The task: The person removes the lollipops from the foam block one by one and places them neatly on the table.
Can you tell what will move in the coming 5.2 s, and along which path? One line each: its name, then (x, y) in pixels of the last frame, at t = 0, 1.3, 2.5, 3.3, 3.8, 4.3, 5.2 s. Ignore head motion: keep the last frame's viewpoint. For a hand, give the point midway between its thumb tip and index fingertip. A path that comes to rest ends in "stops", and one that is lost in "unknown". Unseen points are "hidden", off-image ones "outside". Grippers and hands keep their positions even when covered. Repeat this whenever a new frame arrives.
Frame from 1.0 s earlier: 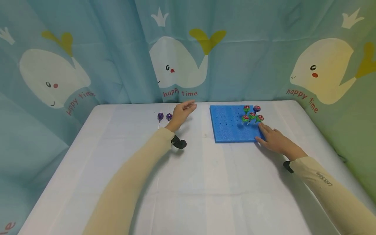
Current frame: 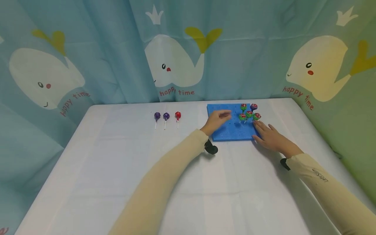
green lollipop: (243, 118) (240, 118) (231, 112) (189, 105) (164, 102) (147, 103) (147, 115)
left hand: (232, 114) (241, 119) (232, 115) (190, 110) (165, 105) (147, 108) (145, 120)

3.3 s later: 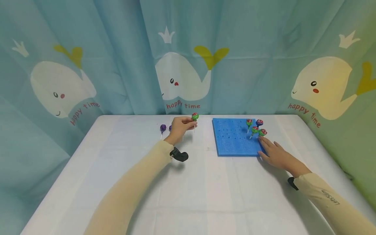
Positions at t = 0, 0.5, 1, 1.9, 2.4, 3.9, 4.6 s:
green lollipop: (195, 117) (170, 113) (154, 114) (153, 126) stops
left hand: (196, 121) (172, 116) (154, 119) (151, 130) (152, 131) stops

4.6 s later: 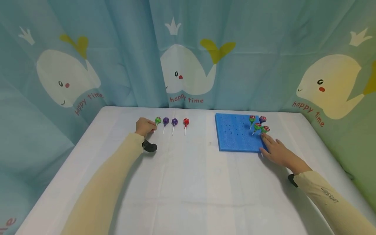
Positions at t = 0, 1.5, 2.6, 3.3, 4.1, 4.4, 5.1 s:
left hand: (155, 126) (152, 124) (188, 110) (223, 119) (251, 127) (255, 129) (256, 133)

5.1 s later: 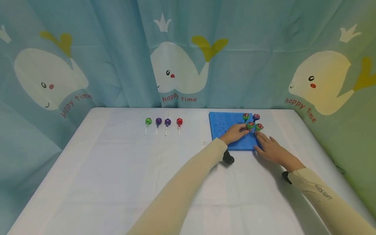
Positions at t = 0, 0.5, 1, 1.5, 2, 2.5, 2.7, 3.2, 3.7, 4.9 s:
green lollipop: (250, 126) (248, 127) (246, 125) (246, 123) (240, 124) (225, 116) (218, 113) (203, 111) (184, 109) (142, 106)
left hand: (250, 131) (249, 128) (249, 127) (248, 126) (240, 127) (225, 121) (219, 118) (203, 116) (184, 114) (140, 110)

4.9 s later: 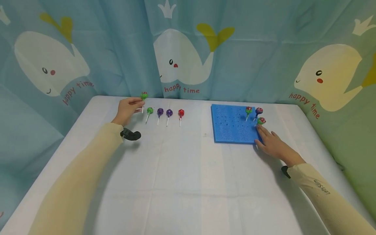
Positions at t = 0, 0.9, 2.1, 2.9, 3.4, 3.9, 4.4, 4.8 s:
green lollipop: (144, 97) (140, 110) stops
left hand: (142, 100) (137, 113) (138, 112) (135, 100) (147, 94) (174, 97) (197, 99) (215, 104)

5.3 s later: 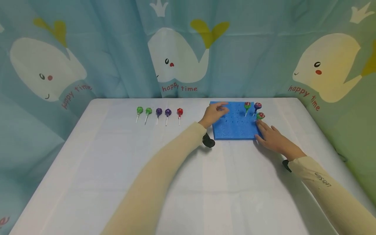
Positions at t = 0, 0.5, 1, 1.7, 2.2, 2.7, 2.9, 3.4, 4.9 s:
green lollipop: (247, 106) (247, 106) (247, 106) (248, 108) (249, 112) (249, 114) (250, 114) (245, 110) (226, 101)
left hand: (229, 107) (238, 110) (246, 110) (251, 111) (250, 112) (250, 114) (249, 114) (248, 111) (225, 106)

